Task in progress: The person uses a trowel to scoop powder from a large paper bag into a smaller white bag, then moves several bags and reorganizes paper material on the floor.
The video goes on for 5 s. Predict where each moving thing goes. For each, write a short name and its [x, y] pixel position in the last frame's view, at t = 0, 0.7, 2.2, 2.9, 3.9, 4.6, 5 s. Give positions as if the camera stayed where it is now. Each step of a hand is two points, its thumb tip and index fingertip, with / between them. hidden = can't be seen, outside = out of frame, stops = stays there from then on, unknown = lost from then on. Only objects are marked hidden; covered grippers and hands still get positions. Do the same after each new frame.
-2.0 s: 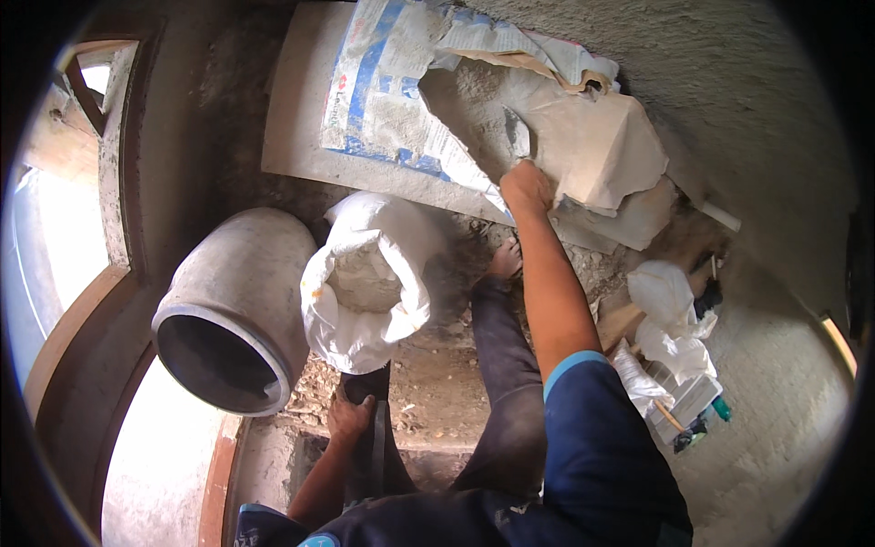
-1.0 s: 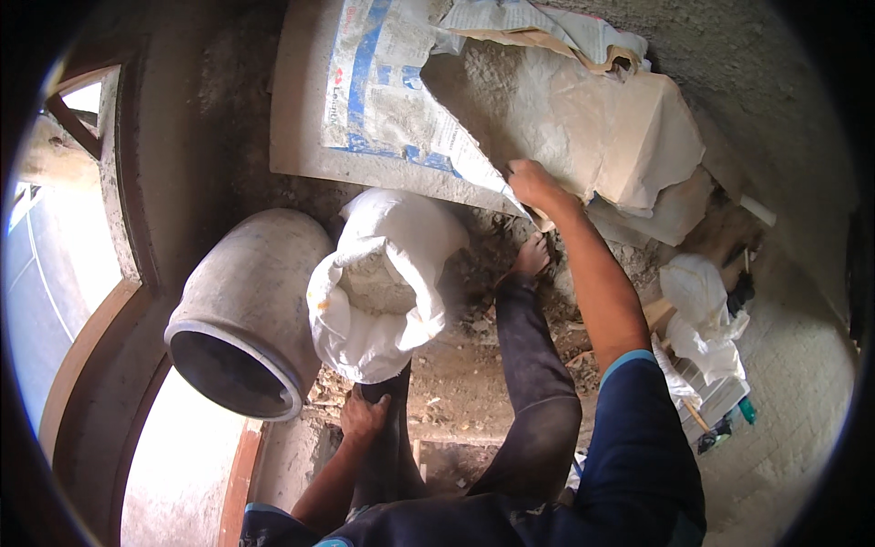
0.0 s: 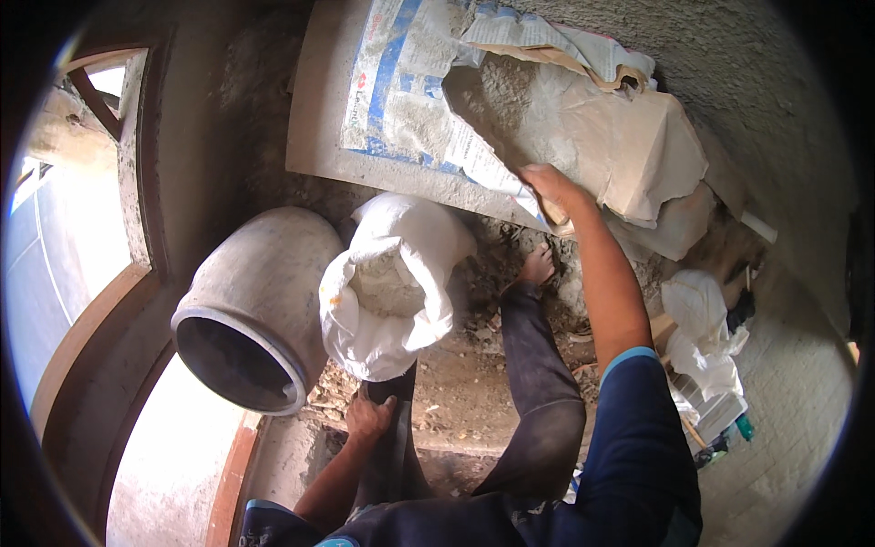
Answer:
trowel with wooden handle: [543, 191] [539, 148] [545, 137] [534, 153] stops
white sack filled with powder: [391, 283] [391, 283] [391, 286] [400, 299] [396, 282] stops
left hand: [393, 400]/[361, 385] [394, 399]/[362, 382] [345, 320]/[341, 318] [355, 371]/[354, 368] [359, 363]/[332, 350] [334, 331]/[353, 328] [369, 349]/[370, 352]
right hand: [513, 183]/[519, 183] [565, 167]/[560, 176] [538, 200]/[555, 188] [448, 324]/[454, 320] [428, 328]/[429, 326] [405, 342]/[404, 347] [420, 336]/[422, 342]

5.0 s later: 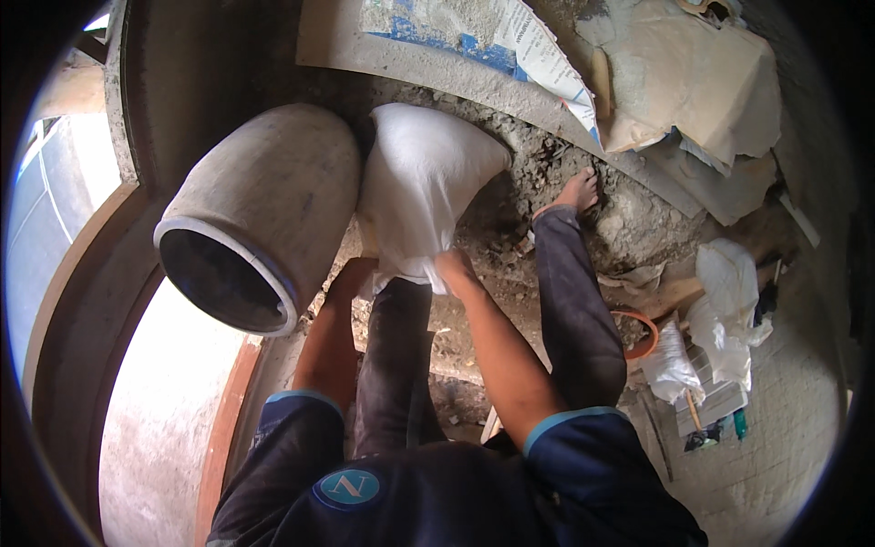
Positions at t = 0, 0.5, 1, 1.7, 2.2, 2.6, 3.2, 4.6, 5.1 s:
white sack filled with powder: [424, 189] [425, 209] [427, 204] [441, 222] [407, 341] [409, 329] [483, 432] [504, 444] [506, 453]
left hand: [381, 263]/[382, 267] [354, 263]/[364, 266] [374, 218]/[350, 229] [380, 267]/[378, 268] [312, 334]/[312, 332] [302, 305]/[296, 295] [421, 412]/[430, 389] [523, 433]/[528, 425] [527, 463]/[525, 458]
right hand: [439, 253]/[441, 260] [485, 258]/[489, 271] [467, 278]/[478, 279] [487, 267]/[502, 267] [443, 414]/[448, 404] [417, 407]/[419, 400] [470, 473]/[461, 461] [459, 468]/[444, 455] [452, 457]/[451, 451]

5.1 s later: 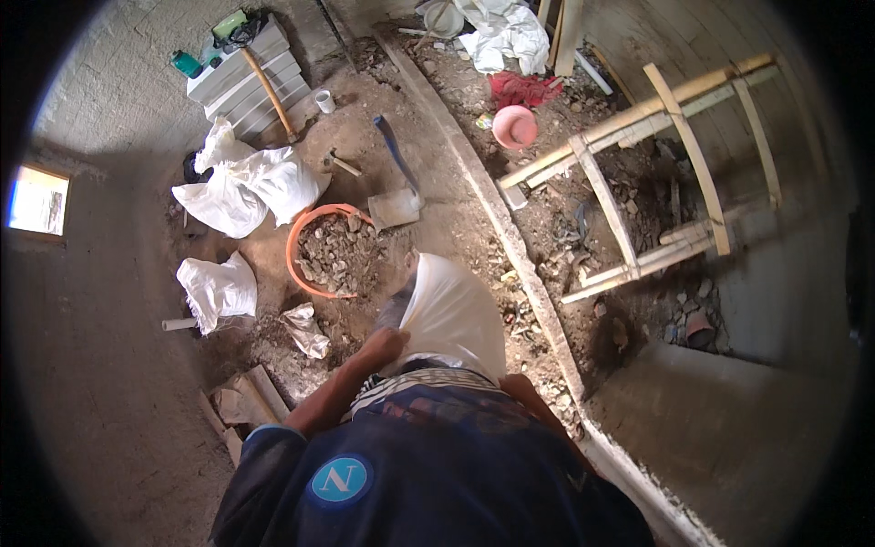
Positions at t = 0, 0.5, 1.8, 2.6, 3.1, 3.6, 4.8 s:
white sack filled with powder: [451, 317] [453, 249] [475, 176] [428, 107] [387, 111] [352, 105] [332, 47]
left hand: [404, 338]/[404, 346] [400, 272]/[394, 276] [439, 172]/[435, 174] [406, 140]/[402, 147] [385, 144]/[385, 152] [340, 118]/[341, 124] [300, 44]/[299, 49]
right hand: [493, 391]/[496, 387] [504, 307]/[507, 309] [534, 231]/[536, 234] [489, 82]/[493, 84] [431, 62]/[441, 64] [388, 56]/[400, 57] [364, 32]/[366, 33]

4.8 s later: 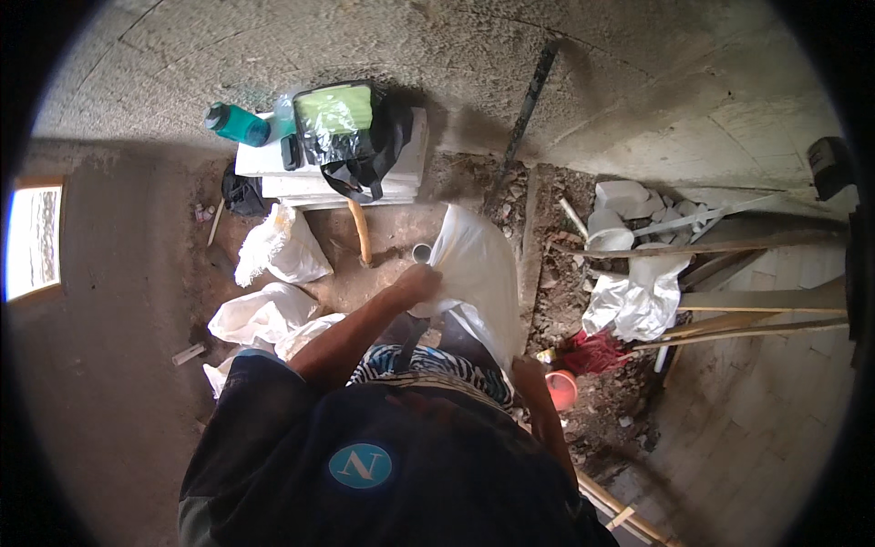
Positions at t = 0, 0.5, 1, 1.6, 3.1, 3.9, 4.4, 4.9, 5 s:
white sack filled with powder: [474, 278] [476, 247] [456, 200] stops
empty white woven sack: [648, 295] [648, 295] [648, 295] [648, 295] [648, 295] [648, 295] [644, 289] [627, 302] [620, 305]
left hand: [437, 288]/[431, 287] [434, 253]/[430, 253] [441, 208]/[438, 209] [367, 334]/[360, 338] [431, 413]/[430, 424] [412, 344]/[396, 349] [406, 405]/[404, 404] [471, 350]/[469, 340] [526, 335]/[510, 312]
right hand: [512, 367]/[512, 366] [508, 329]/[510, 331] [480, 264]/[482, 266] [484, 260]/[492, 263] [570, 313]/[566, 308] [600, 351]/[608, 353] [635, 313]/[644, 309] [619, 320]/[617, 319] [629, 312]/[626, 311]

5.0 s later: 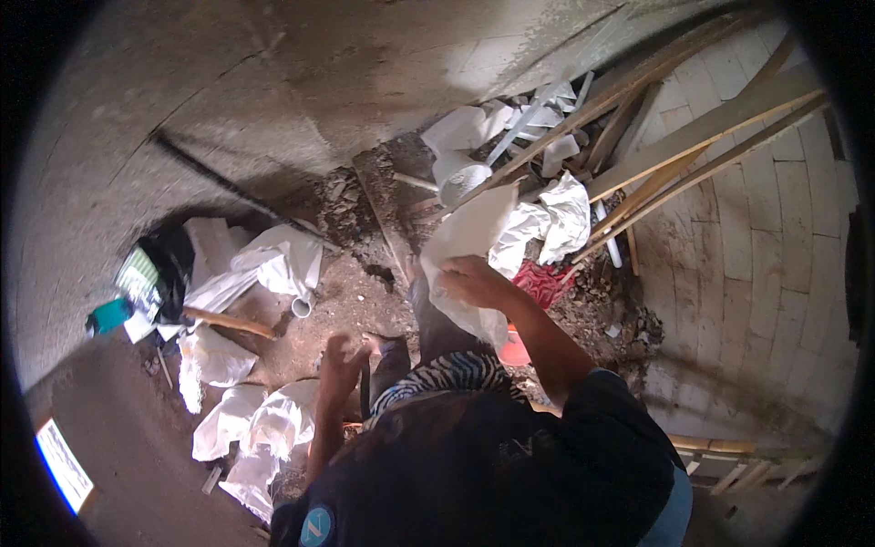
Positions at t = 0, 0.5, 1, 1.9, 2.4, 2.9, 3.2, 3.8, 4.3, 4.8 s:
empty white woven sack: [465, 260] [312, 258] [348, 326] [460, 300] [585, 200] [634, 175] [536, 191] stops
empty white woven sack: [517, 237] [517, 237] [517, 237] [517, 237] [517, 237] [517, 237] [517, 237] [491, 250] [457, 300] [361, 367]
left hand: [367, 356]/[345, 341] [364, 315]/[344, 293] [269, 366]/[259, 345] [462, 268]/[458, 259] [654, 178]/[648, 170] [643, 157]/[647, 143] [518, 240]/[514, 210] [410, 370]/[385, 355] [412, 327]/[399, 319] [256, 337]/[265, 292]
right hand: [440, 284]/[443, 280] [347, 304]/[364, 300] [327, 346]/[332, 327] [550, 335]/[549, 337] [513, 372]/[518, 371] [529, 272]/[531, 273] [514, 256]/[523, 257] [506, 281]/[502, 270] [496, 301]/[485, 289] [453, 383]/[460, 319]

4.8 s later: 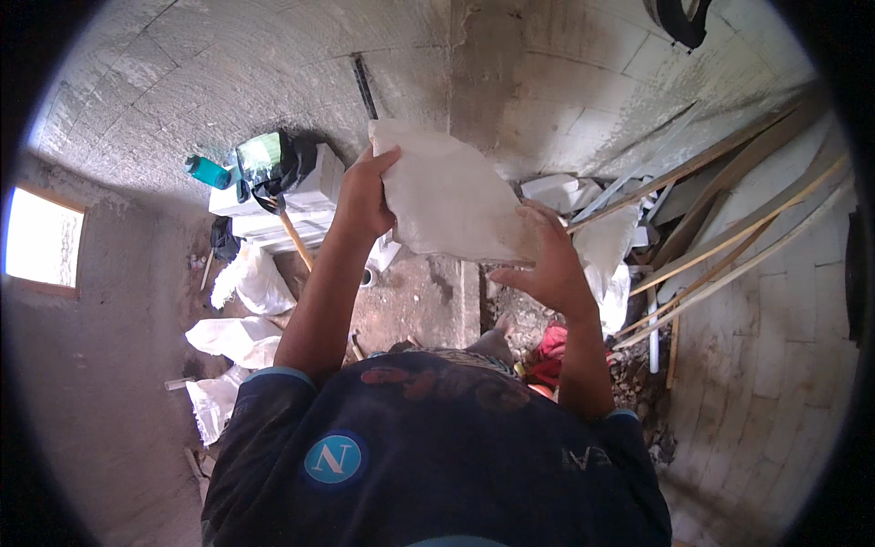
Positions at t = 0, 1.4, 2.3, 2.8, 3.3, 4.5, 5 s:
empty white woven sack: [451, 194] [490, 160] [474, 127] [671, 157] [569, 216] [374, 275] [330, 307]
left hand: [397, 147]/[410, 143] [313, 24]/[321, 17] [300, 157]/[332, 144] [514, 245]/[546, 260] [428, 168]/[438, 161] [342, 262]/[341, 255] [320, 345]/[308, 328]
right hand: [499, 272]/[524, 208] [651, 214]/[655, 199] outside unknown

